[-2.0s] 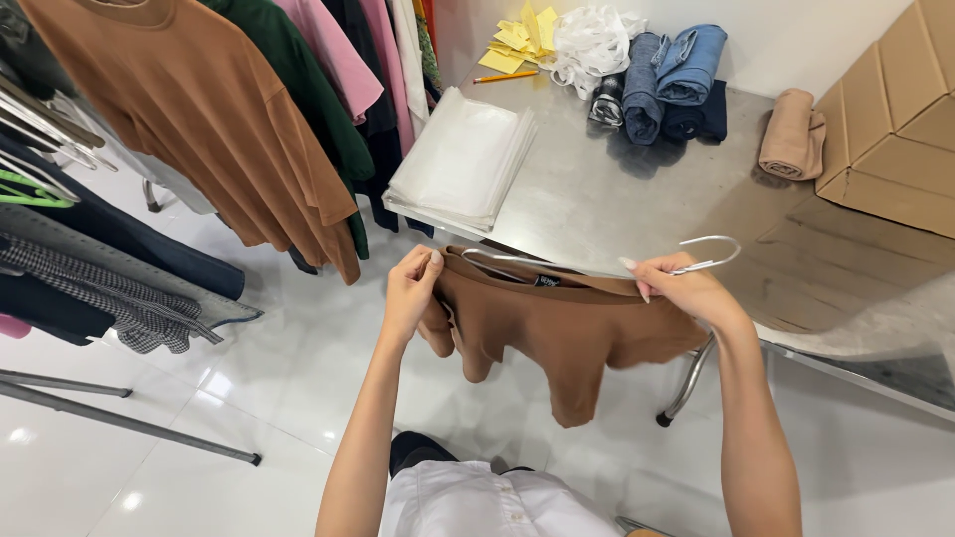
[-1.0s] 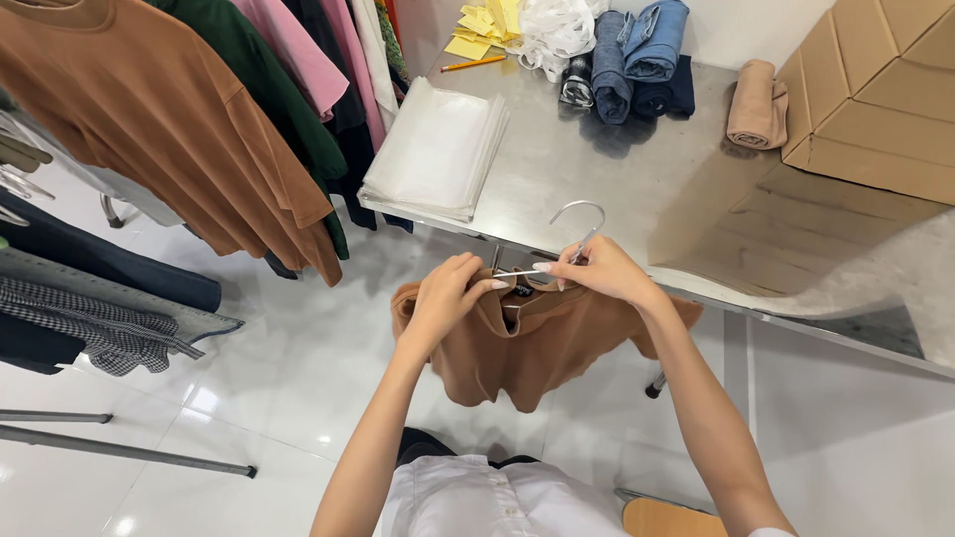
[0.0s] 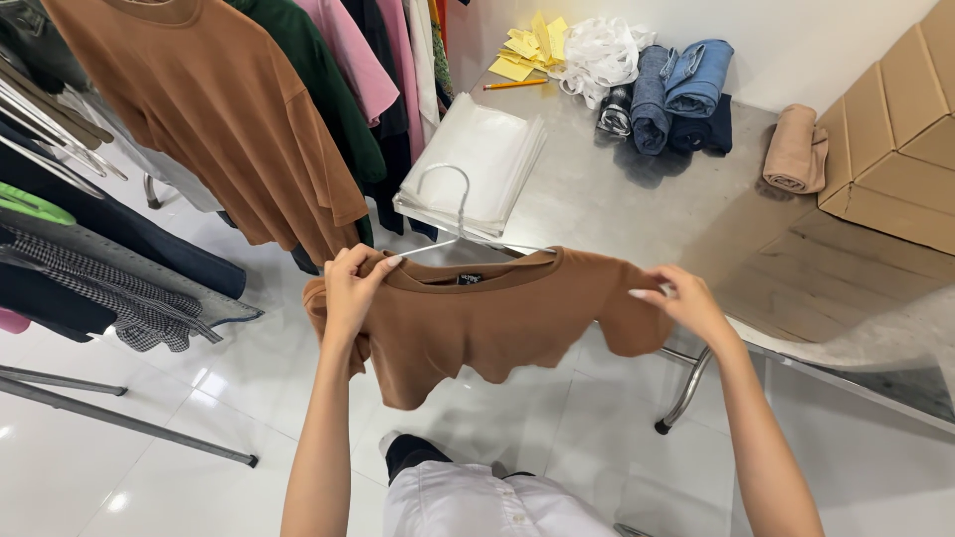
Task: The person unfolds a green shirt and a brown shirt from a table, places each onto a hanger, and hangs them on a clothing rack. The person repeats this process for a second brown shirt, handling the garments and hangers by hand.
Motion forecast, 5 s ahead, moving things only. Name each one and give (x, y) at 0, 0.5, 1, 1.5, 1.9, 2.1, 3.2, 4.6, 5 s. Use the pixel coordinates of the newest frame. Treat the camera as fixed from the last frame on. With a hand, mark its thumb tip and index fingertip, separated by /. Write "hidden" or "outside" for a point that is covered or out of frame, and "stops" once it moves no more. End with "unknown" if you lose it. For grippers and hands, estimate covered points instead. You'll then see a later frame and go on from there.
brown T-shirt: (475, 322) (483, 324) (476, 322) (436, 303) (413, 292) (407, 292) (393, 300) (227, 136) (348, 235)
white wire hanger: (460, 243) (462, 237) (436, 218) (364, 167) (344, 150) (349, 159) (268, 150) outside outside
left hand: (400, 257)/(387, 266) (412, 252)/(397, 260) (398, 242)/(387, 247) (342, 206)/(336, 217) (326, 195)/(317, 202) (332, 200)/(321, 208) (255, 203)/(245, 198) (155, 119)/(153, 102) (193, 131)/(192, 116)
right hand: (636, 297)/(641, 277) (577, 269)/(573, 268) (569, 234)/(562, 245) (475, 238)/(472, 222) (476, 211)/(477, 201) (479, 212)/(484, 211) (433, 208)/(444, 221) (208, 54)/(221, 50) (316, 110)/(313, 93)

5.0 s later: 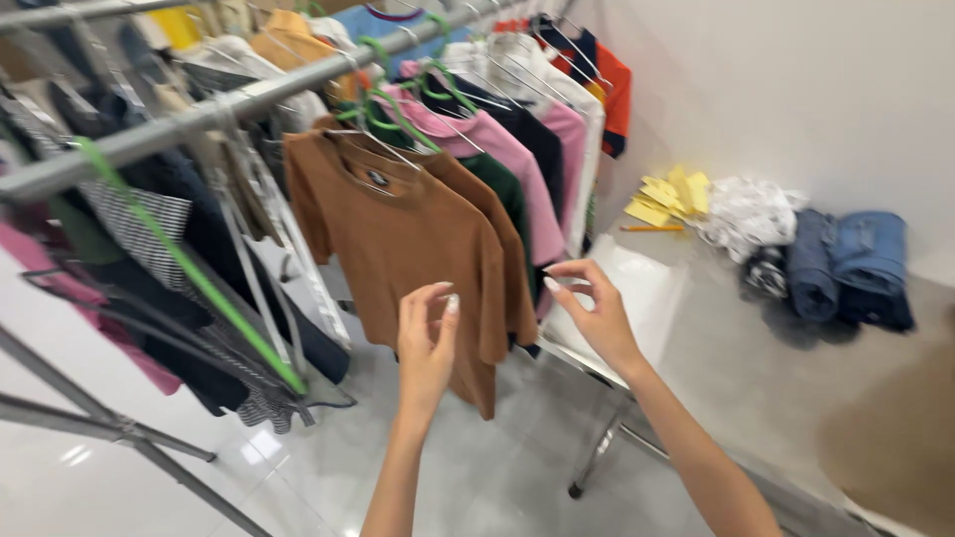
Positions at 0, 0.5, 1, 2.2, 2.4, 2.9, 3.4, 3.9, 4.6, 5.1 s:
tan T-shirt with pink label: outside outside outside outside outside outside outside (941, 410) (916, 418) (868, 418)
left hand: (452, 304)/(449, 287) (666, 398)/(662, 391) (878, 481)/(877, 481) (917, 309)/(907, 314) (934, 308)/(923, 312) (926, 313)/(913, 318) (896, 358)/(890, 367) (871, 407)/(827, 398) (878, 430)/(877, 409) (860, 423)/(853, 400)
right hand: (550, 286)/(550, 270) (919, 495)/(917, 480) outside outside outside outside outside (910, 478)/(920, 484) (908, 432)/(908, 415) (912, 444)/(915, 428)

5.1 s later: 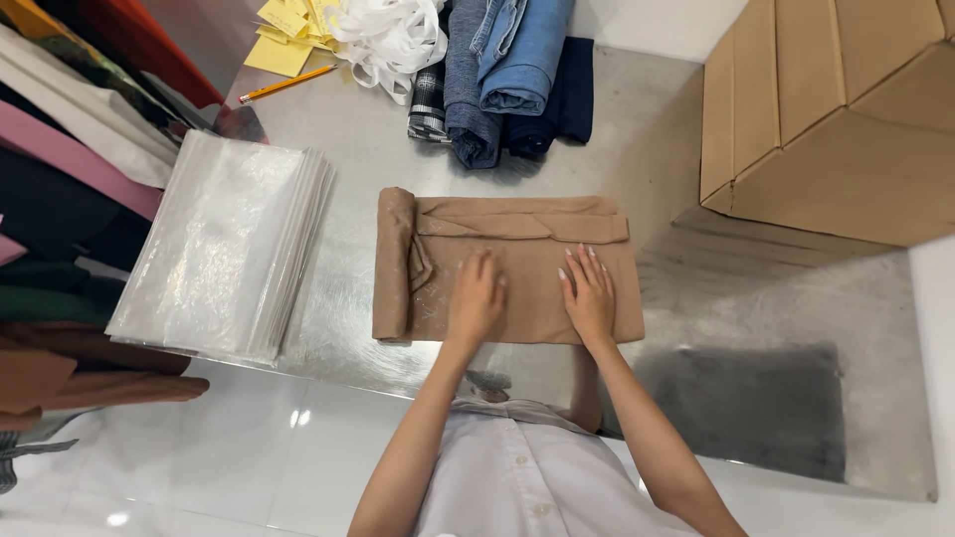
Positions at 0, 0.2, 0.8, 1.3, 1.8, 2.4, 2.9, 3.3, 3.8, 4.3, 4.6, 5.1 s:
tan T-shirt with pink label: (515, 268) (531, 276) (572, 297) (582, 292) (592, 299) (569, 368) (444, 487) outside outside outside outside outside
left hand: (501, 281)/(497, 256) (489, 291)/(476, 263) (459, 322)/(395, 283) (450, 311)/(434, 288) (462, 327)/(439, 306) (407, 390)/(410, 404) outside outside outside outside outside outside
right hand: (561, 275)/(566, 255) (590, 280)/(595, 261) (668, 293)/(671, 273) (647, 287)/(661, 265) (572, 319)/(576, 300) (430, 397)/(405, 348) (247, 484)/(260, 473) (209, 501)/(213, 497) outside outside outside (189, 510)/(197, 512)

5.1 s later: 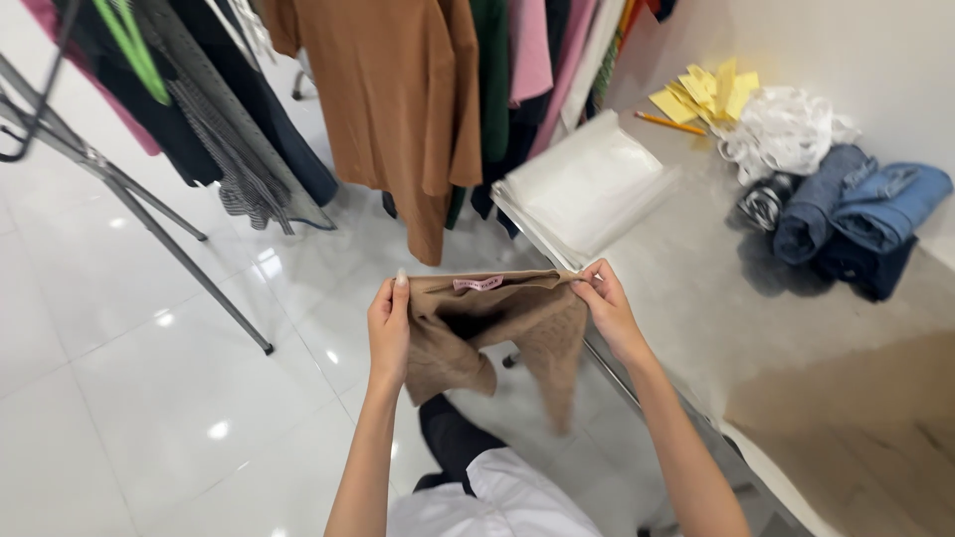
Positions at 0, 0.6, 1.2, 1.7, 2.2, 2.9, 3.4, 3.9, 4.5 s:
tan T-shirt with pink label: (489, 328) (380, 254) (299, 164) (291, 143) (304, 129) (360, 181) (317, 131) (296, 113) (320, 131)
left hand: (399, 282)/(417, 297) (268, 155)/(292, 178) (237, 61)/(263, 79) (242, 56)/(266, 74) (234, 46)/(259, 63) (290, 75)/(309, 94) (252, 24)/(255, 21) (256, 8)/(270, 3) (253, 31)/(254, 33)
right hand: (574, 283)/(582, 287) (464, 153)/(465, 161) outside outside outside (433, 89)/(433, 113) outside/(320, 9) outside outside

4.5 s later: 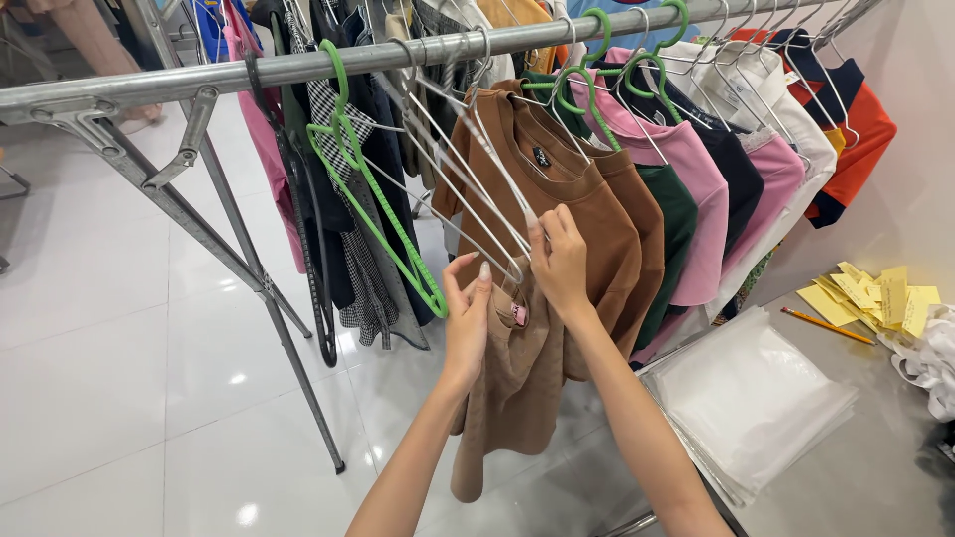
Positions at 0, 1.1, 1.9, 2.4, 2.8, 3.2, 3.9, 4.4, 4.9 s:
tan T-shirt with pink label: (519, 365) outside outside outside outside outside outside outside outside
white wire hanger: (489, 157) (823, 489) outside outside outside outside outside outside outside
left hand: (483, 273)/(474, 264) (725, 495)/(699, 508) outside outside outside outside outside outside outside
right hand: (531, 218)/(536, 239) outside/(831, 536) outside outside outside outside outside outside outside

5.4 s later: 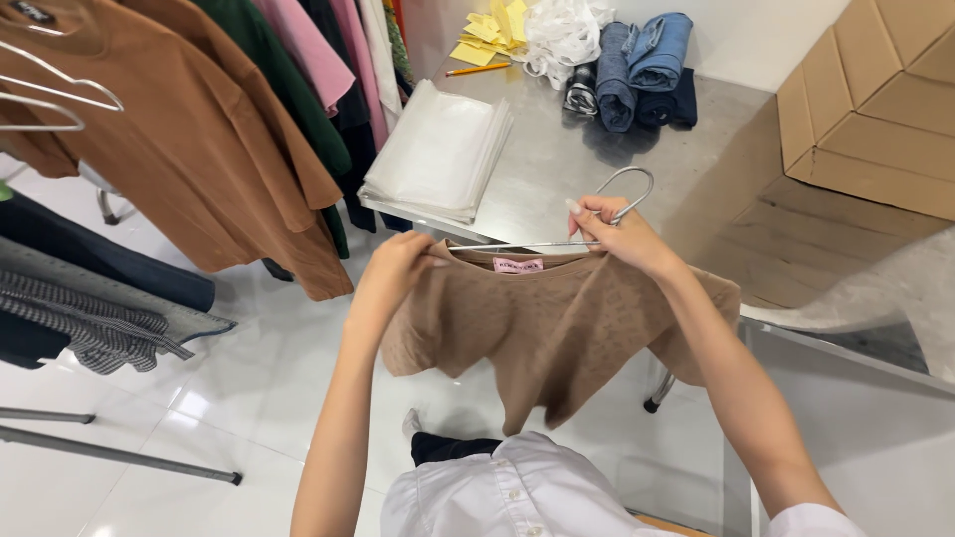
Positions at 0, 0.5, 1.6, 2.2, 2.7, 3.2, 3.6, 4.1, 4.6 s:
tan T-shirt with pink label: (545, 325) (534, 328) (462, 313) (452, 328) (370, 270) (237, 170) (98, 102) (39, 76) (83, 74)
white wire hanger: (560, 245) (519, 255) (431, 236) (416, 242) (255, 154) (25, 2) outside outside outside
left hand: (437, 264)/(434, 250) (475, 261)/(473, 258) (365, 267)/(366, 264) (339, 253)/(342, 243) (271, 190)/(270, 181) (168, 84)/(135, 66) (68, 43)/(43, 30) (60, 56)/(35, 41) (107, 113)/(87, 93)
right hand: (573, 207)/(569, 233) (521, 231)/(525, 239) (583, 213)/(581, 215) (512, 271)/(521, 287) (387, 207)/(388, 217) (219, 97)/(216, 109) (119, 37)/(120, 48) (66, 58)/(55, 29) (232, 60)/(221, 46)

